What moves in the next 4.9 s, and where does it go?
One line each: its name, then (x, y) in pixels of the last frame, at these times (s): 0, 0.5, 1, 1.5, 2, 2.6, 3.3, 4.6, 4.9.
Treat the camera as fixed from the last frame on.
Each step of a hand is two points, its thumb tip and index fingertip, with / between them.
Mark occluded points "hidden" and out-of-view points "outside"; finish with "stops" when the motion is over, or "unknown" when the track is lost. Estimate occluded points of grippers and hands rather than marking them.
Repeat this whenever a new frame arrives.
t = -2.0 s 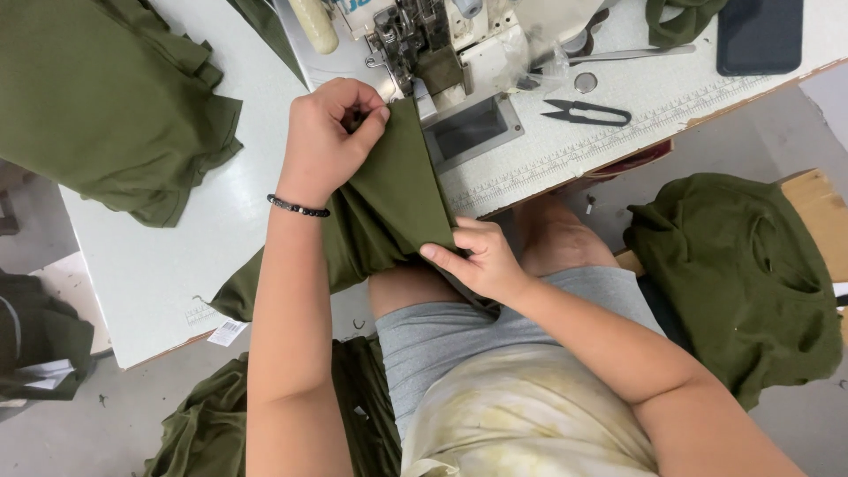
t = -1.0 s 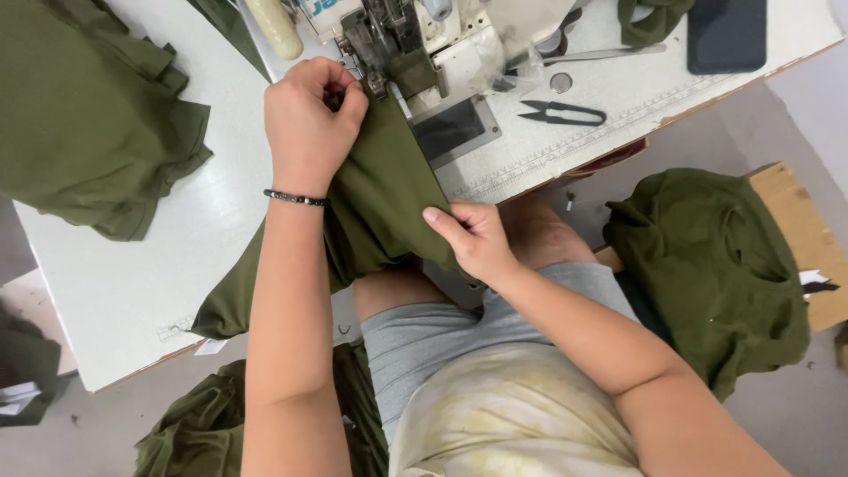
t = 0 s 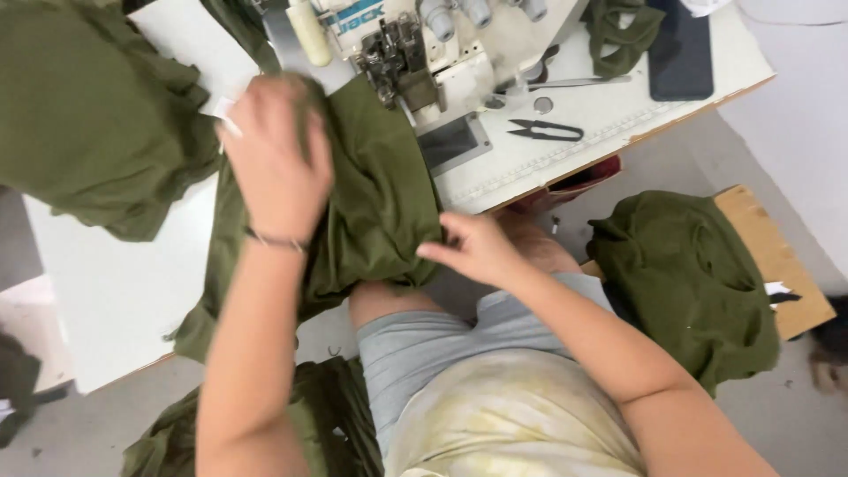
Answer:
olive green T-shirt: (351, 199) (336, 200) (322, 160) (310, 178) stops
metal tweezers: (576, 82) (576, 82) hidden hidden hidden (558, 85) hidden (474, 195) (481, 201)
small black label: hidden hidden hidden (498, 90) (505, 77) (489, 101) (450, 161) (429, 179) (428, 184)
left hand: (299, 118)/(283, 84) (293, 196)/(268, 191) (231, 109)/(198, 86) (417, 178)/(417, 166) (506, 95)/(500, 70) (481, 105)/(487, 98) (450, 165)/(454, 149) (424, 190)/(424, 166) (421, 186)/(423, 176)
right hand: (432, 237)/(430, 224) (503, 112)/(504, 105) (490, 96)/(485, 85) (503, 89)/(503, 73) (514, 72)/(521, 58) (562, 88)/(560, 73) (590, 96)/(590, 91) (487, 195)/(481, 199) (480, 198)/(474, 194)

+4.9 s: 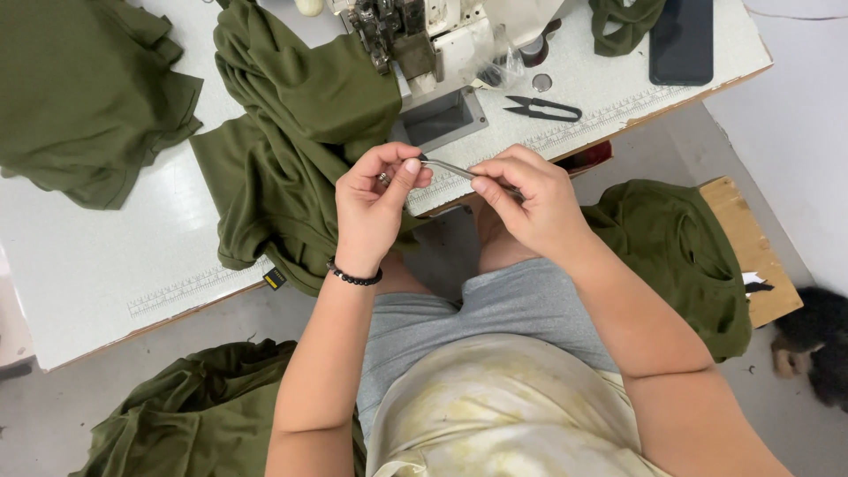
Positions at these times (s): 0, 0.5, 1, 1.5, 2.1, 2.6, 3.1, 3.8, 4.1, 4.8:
olive green T-shirt: (294, 152) (273, 151) (282, 140) (284, 137) (287, 135) (287, 133) (288, 139) stops
metal tweezers: (480, 178) (461, 124) (480, 111) (484, 105) (472, 115) (450, 113) (444, 107) (432, 127) (423, 129) (414, 134)
small black label: (421, 159) (398, 78) (408, 62) (408, 61) (400, 67) (393, 65) (398, 72) (396, 68) hidden hidden
left hand: (413, 162)/(416, 151) (376, 104)/(368, 97) (391, 98)/(385, 88) (384, 90)/(381, 95) (385, 90)/(379, 105) (391, 95)/(386, 100) (399, 97)/(391, 98) (393, 90)/(386, 103) stops
right hand: (476, 176)/(470, 172) (451, 111)/(451, 121) (458, 92)/(464, 107) (457, 89)/(463, 104) (453, 99)/(445, 106) (437, 103)/(433, 108) (445, 102)/(442, 104) (424, 112)/(416, 107) (413, 113)/(408, 106) (405, 109)/(399, 100)

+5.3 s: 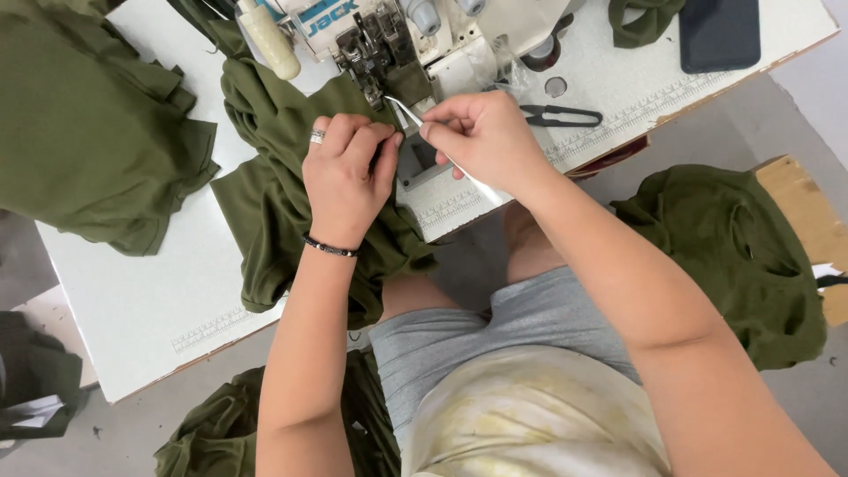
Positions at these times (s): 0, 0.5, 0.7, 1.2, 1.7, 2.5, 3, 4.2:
olive green T-shirt: (292, 192) (295, 190) (293, 186) (298, 184) (300, 186) (300, 187) (286, 190) (327, 219)
metal tweezers: (440, 146) (443, 146) (442, 144) (437, 157) (439, 151) (458, 146) (599, 88) (617, 65)
left hand: (395, 131)/(391, 132) (394, 129)/(391, 135) (391, 129)/(389, 137) (390, 125)/(390, 138) (397, 130)/(395, 138) (398, 133)/(394, 141) (389, 129)/(386, 132) (253, 284)/(238, 256)
right hand: (430, 131)/(417, 126) (432, 130)/(419, 126) (432, 129)/(418, 126) (425, 138)/(412, 133) (428, 136)/(413, 130) (446, 131)/(431, 122) (591, 88)/(591, 82) (437, 200)/(448, 187)

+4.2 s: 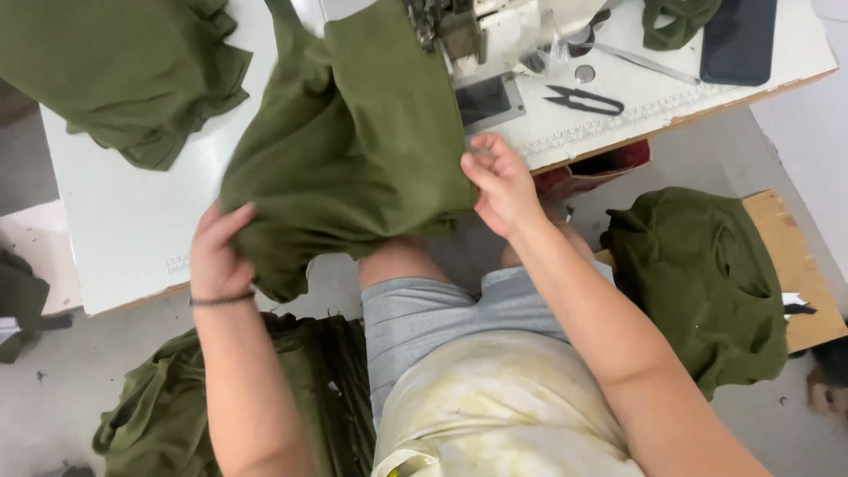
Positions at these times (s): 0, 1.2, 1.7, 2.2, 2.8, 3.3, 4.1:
olive green T-shirt: (351, 152) (374, 196) (392, 204) (380, 220) (350, 147) (338, 108) (280, 44)
left hand: (267, 202)/(254, 176) (349, 288)/(329, 248) (366, 280)/(317, 240) (341, 313)/(284, 270) (316, 205)/(255, 171) (286, 100)/(229, 74) (194, 67)/(180, 68)
right hand: (460, 152)/(472, 143) (479, 277)/(484, 274) (509, 321)/(516, 320) (516, 346)/(528, 344) (477, 229)/(475, 226) (463, 138)/(457, 130) (434, 37)/(431, 25)

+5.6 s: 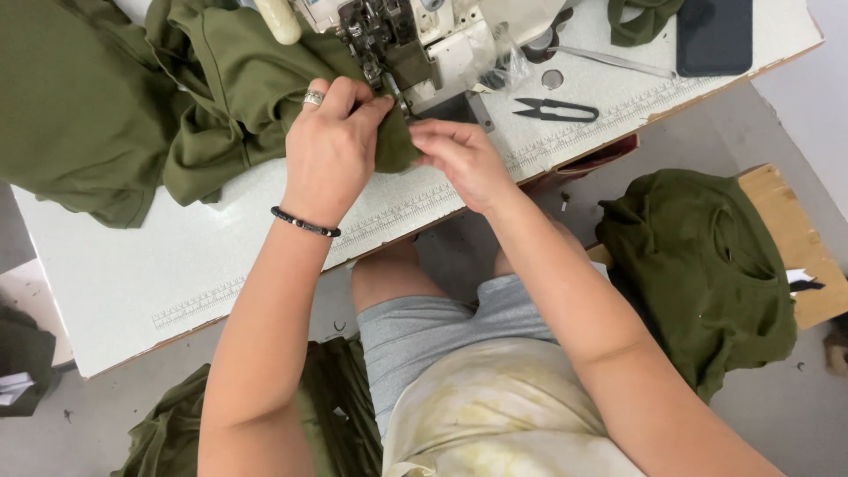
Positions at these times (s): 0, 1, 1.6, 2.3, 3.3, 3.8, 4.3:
olive green T-shirt: (258, 99) (263, 103) (251, 96) (226, 104) (262, 192) (277, 137) (272, 155)
left hand: (368, 106)/(386, 98) (375, 131)/(377, 112) (371, 144)/(360, 127) (342, 83)/(321, 71) (439, 173)/(420, 145) (127, 147)/(161, 137) unknown
right hand: (413, 145)/(403, 135) (397, 120)/(402, 130) (404, 123)/(416, 133) (410, 102)/(441, 112) (431, 216)/(469, 127) (489, 43)/outside (405, 172)/(435, 137)

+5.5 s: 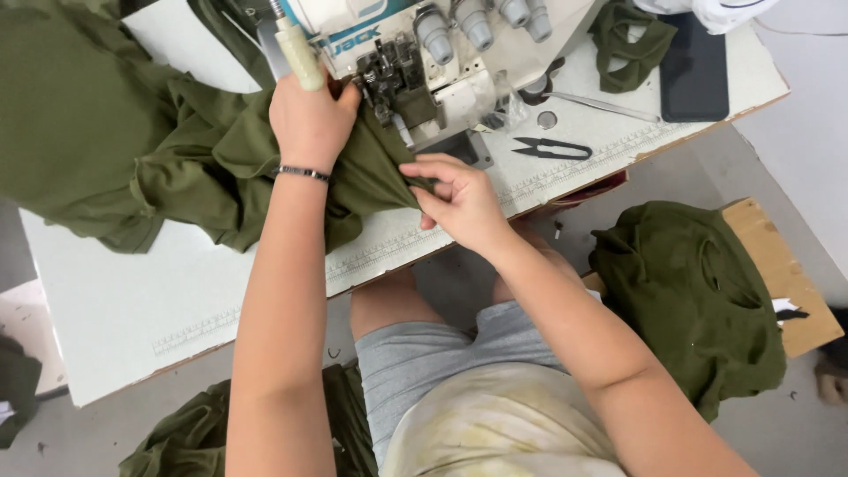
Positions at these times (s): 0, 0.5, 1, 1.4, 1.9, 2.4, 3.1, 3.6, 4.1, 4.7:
olive green T-shirt: (258, 159) (271, 167) (271, 167) (271, 167) (271, 167) (250, 174) (247, 159) (245, 171) stops
olive green fabric band: (628, 50) (617, 40) (576, 90) (432, 288) (398, 281) (378, 200) (390, 208) (394, 237) (376, 254) (379, 252)
right hand: (414, 194)/(404, 171) (597, 62)/(628, 30) (609, 48)/(595, 52) (455, 205)/(431, 226) (409, 256)/(407, 220) (417, 203)/(421, 191) (399, 193)/(421, 186) (407, 213)/(445, 216) (412, 240)/(448, 260) (417, 236)/(448, 263)

